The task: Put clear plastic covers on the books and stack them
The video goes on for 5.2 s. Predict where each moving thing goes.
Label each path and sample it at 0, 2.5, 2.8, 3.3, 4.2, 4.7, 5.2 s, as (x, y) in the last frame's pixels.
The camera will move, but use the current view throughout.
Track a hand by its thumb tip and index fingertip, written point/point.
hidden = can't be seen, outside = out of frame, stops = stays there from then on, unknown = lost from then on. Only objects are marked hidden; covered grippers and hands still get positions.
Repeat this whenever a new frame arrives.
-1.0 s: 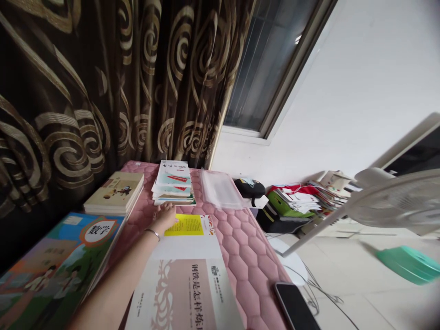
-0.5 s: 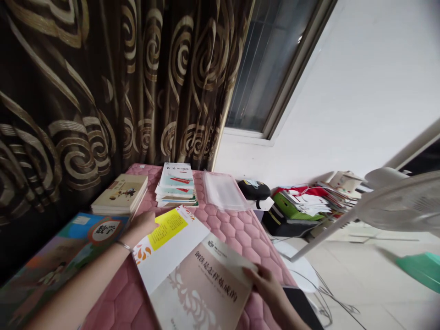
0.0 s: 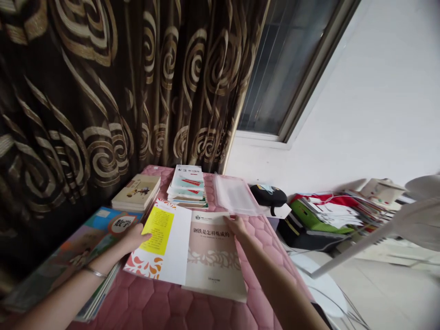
yellow book with red and white patterned borders: (191, 249) (214, 251) (212, 251) (210, 250) (198, 244) stops
clear plastic book cover: (164, 240) (214, 251) (212, 251) (210, 250) (198, 244) stops
left hand: (149, 235)/(143, 236) (226, 248)/(219, 229) (219, 247)/(214, 230) (191, 232)/(187, 226) (179, 228)/(184, 220) (194, 234)/(190, 221) (187, 234)/(188, 223)
right hand: (224, 217)/(226, 217) (233, 234)/(227, 235) (235, 243)/(232, 236) (235, 244)/(230, 234) (221, 241)/(216, 230) (222, 242)/(217, 230) (190, 224)/(189, 214)

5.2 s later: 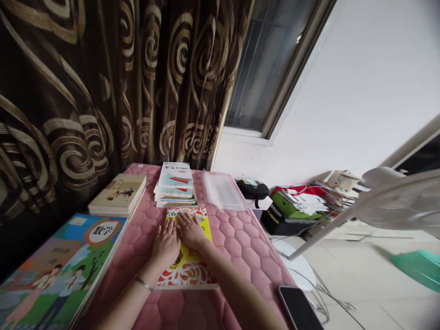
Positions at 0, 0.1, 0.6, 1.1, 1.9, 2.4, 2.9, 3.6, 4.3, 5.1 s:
yellow book with red and white patterned borders: (188, 247) (188, 247) (188, 247) (188, 247) (188, 247) (188, 245) (188, 245) (180, 207) (187, 247) (188, 248)
clear plastic book cover: (188, 247) (188, 247) (188, 247) (188, 247) (188, 247) (188, 245) (188, 246) (179, 208) (187, 247) (188, 250)
left hand: (177, 236)/(177, 224) (177, 235)/(176, 222) (191, 222)/(192, 211) (184, 230)/(183, 217) (176, 264)/(181, 247) (178, 264)/(180, 245) (177, 264)/(180, 245) (201, 240)/(198, 221) (161, 273)/(170, 261) (152, 272)/(165, 267)
right hand: (179, 226)/(179, 215) (186, 221)/(187, 210) (197, 218)/(198, 208) (197, 217)/(198, 208) (193, 264)/(194, 244) (207, 239)/(209, 242) unknown

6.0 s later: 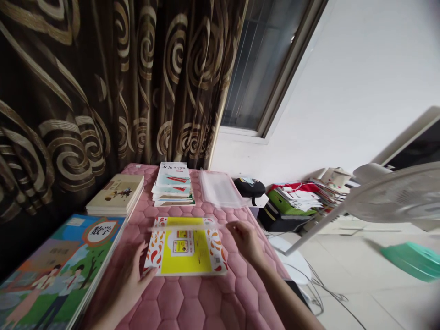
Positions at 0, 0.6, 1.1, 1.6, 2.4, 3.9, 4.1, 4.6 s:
yellow book with red and white patterned borders: (185, 247) (185, 247) (185, 247) (185, 245) (184, 280) (186, 273) (186, 269) (185, 269)
clear plastic book cover: (187, 226) (184, 193) (184, 205) (184, 208) (184, 226) hidden hidden (185, 214)
left hand: (152, 264)/(149, 245) (150, 269)/(155, 250) (151, 267)/(155, 250) (154, 270)/(155, 253) (136, 322)/(149, 293) (160, 236)/(158, 235) (162, 229)/(159, 226) (155, 214)/(151, 214)
right hand: (228, 225)/(226, 229) (209, 182)/(206, 183) unknown

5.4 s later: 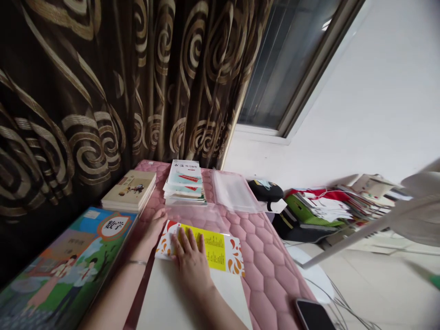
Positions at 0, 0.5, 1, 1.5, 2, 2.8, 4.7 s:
clear plastic book cover: (195, 216) (192, 215) (193, 213) (197, 212) (198, 207) (198, 208) (198, 211)
left hand: (172, 212)/(171, 211) (170, 226)/(168, 212) (171, 225)/(168, 214) (172, 223)/(169, 213) (172, 222)/(168, 216) (171, 222)/(168, 216) (170, 226)/(168, 224)
right hand: (173, 256)/(171, 234) (177, 256)/(171, 234) (212, 232)/(215, 218) (222, 224)/(226, 214) (228, 225)/(228, 220) (224, 229)/(231, 228) (227, 231)/(229, 237)

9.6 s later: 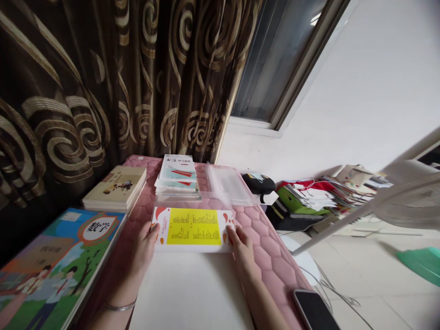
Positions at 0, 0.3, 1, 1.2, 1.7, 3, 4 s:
left hand: (163, 224)/(159, 230) (163, 223)/(160, 231) (160, 222)/(160, 221) stops

